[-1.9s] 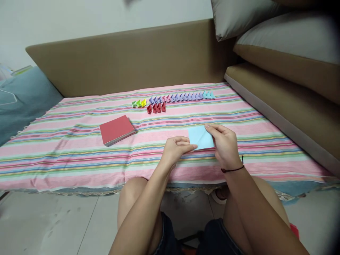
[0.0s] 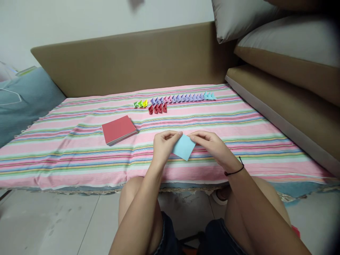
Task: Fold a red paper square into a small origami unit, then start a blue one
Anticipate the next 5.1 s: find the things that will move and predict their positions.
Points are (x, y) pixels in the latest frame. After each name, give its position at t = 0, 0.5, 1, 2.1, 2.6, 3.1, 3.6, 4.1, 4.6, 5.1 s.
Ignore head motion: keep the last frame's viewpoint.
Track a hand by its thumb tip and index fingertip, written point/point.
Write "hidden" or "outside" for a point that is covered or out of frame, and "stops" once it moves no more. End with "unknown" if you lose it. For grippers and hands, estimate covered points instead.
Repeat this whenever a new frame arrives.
light blue origami paper: (184, 147) (176, 139) (181, 138) (189, 138) (184, 133) (183, 131) (184, 140) (190, 142) (190, 141) (189, 139)
left hand: (184, 133)/(183, 136) (172, 127)/(172, 130) (180, 133)/(174, 138) (178, 136)/(178, 134) (182, 135)/(183, 137) (180, 134)/(176, 124) (182, 137)/(182, 129) (190, 154)/(190, 129) (191, 146)/(191, 128) (188, 141)/(187, 132)
right hand: (191, 137)/(186, 138) (193, 135)/(190, 137) (186, 141)/(185, 142) (199, 138)/(196, 139) (192, 136)/(192, 138) (189, 138)/(190, 138) (194, 145)/(189, 129) (201, 151)/(194, 138) (198, 137)/(197, 139) (196, 136)/(196, 138)

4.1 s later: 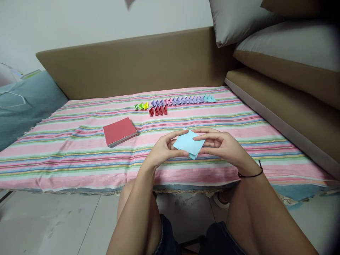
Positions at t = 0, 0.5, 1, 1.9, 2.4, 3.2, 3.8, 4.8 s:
left hand: (190, 156)/(190, 131) (190, 147)/(191, 130) (188, 143)/(186, 134) (187, 139)/(182, 135) (187, 136)/(186, 138) (186, 137)/(186, 137) (186, 136)/(186, 138) (182, 135)/(182, 136)
right hand: (200, 152)/(194, 140) (197, 139)/(196, 141) (195, 138)/(195, 140) (197, 137)/(199, 137) (193, 137)/(196, 138) (192, 138)/(196, 138) (192, 138)/(195, 135) (186, 141)/(189, 135)

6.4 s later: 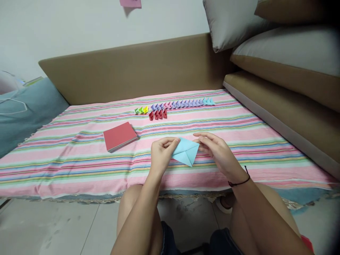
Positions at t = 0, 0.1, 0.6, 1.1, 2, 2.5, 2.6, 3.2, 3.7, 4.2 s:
light blue origami paper: (185, 152) (189, 157) (191, 160) (191, 152) (196, 151) (195, 152) (195, 152) (189, 149) (190, 148) (193, 147)
left hand: (181, 140)/(181, 142) (186, 144)/(185, 146) (190, 146)/(184, 141) (196, 149)/(186, 144) (189, 150)/(184, 149) (187, 151)/(182, 150) (186, 152)/(182, 150) (197, 148)/(190, 142) (186, 140)/(183, 144) (184, 141)/(179, 137)
right hand: (197, 138)/(193, 136) (192, 142)/(190, 141) (188, 150)/(190, 150) (192, 142)/(193, 142) (196, 142)/(197, 142) (196, 143)/(197, 142) (196, 144)/(197, 143) (193, 141)/(195, 140) (192, 141)/(195, 140) (196, 139)/(198, 138)

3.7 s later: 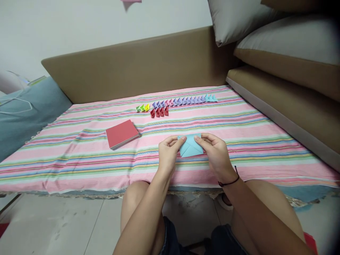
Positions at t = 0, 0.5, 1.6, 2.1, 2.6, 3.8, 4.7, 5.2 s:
left hand: (187, 137)/(185, 141) (185, 138)/(180, 134) (191, 145)/(187, 137) (190, 145)/(190, 142) (193, 150)/(193, 145) (193, 149)/(188, 144) (189, 146)/(184, 141) (186, 143)/(184, 140)
right hand: (194, 138)/(197, 137) (197, 136)/(199, 135) (194, 139)/(196, 139) (195, 140)/(197, 139) (193, 141)/(195, 141) (191, 147)/(190, 140) (196, 149)/(192, 135) (199, 149)/(191, 137)

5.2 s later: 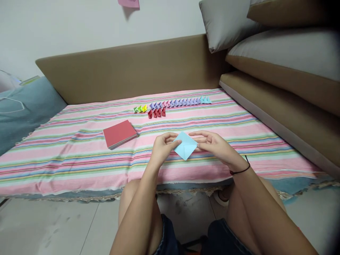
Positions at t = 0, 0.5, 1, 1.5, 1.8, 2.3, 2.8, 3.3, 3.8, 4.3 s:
light blue origami paper: (185, 146) (184, 144) (182, 141) (185, 142) (185, 143) (187, 145) (188, 142) (190, 142) (192, 145) (194, 145)
left hand: (183, 141)/(181, 138) (183, 137)/(185, 136) (180, 140)/(182, 131) (184, 142)/(184, 127) (189, 153)/(190, 133) (188, 145)/(192, 134) (185, 140)/(186, 141) (186, 137)/(188, 129) (186, 136)/(191, 134) (187, 137)/(192, 135)
right hand: (195, 145)/(187, 135) (191, 147)/(185, 135) (192, 149)/(181, 142) (196, 146)/(190, 147) (195, 146)/(195, 147) (196, 141)/(195, 141) (196, 144)/(190, 145) (193, 137)/(195, 136) stops

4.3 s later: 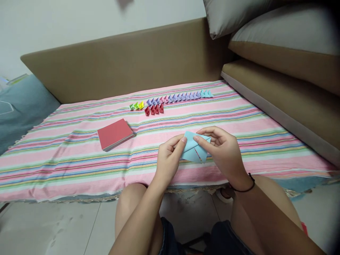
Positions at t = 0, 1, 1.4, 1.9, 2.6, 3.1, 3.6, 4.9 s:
light blue origami paper: (195, 147) (190, 148) (190, 148) (187, 148) (186, 148) (190, 152) (192, 145) (190, 145)
left hand: (187, 138)/(193, 135) (183, 136)/(187, 138) (183, 137)/(187, 137) (182, 136)/(186, 137) (181, 135)/(184, 137) (187, 139)/(191, 141) (193, 147)/(190, 144) (189, 147)/(186, 143)
right hand: (196, 137)/(198, 135) (185, 145)/(182, 143) (187, 144)/(188, 148) (193, 138)/(196, 149) (201, 131)/(192, 139) (187, 147)/(191, 154) (191, 140)/(192, 147) (189, 141)/(191, 148)

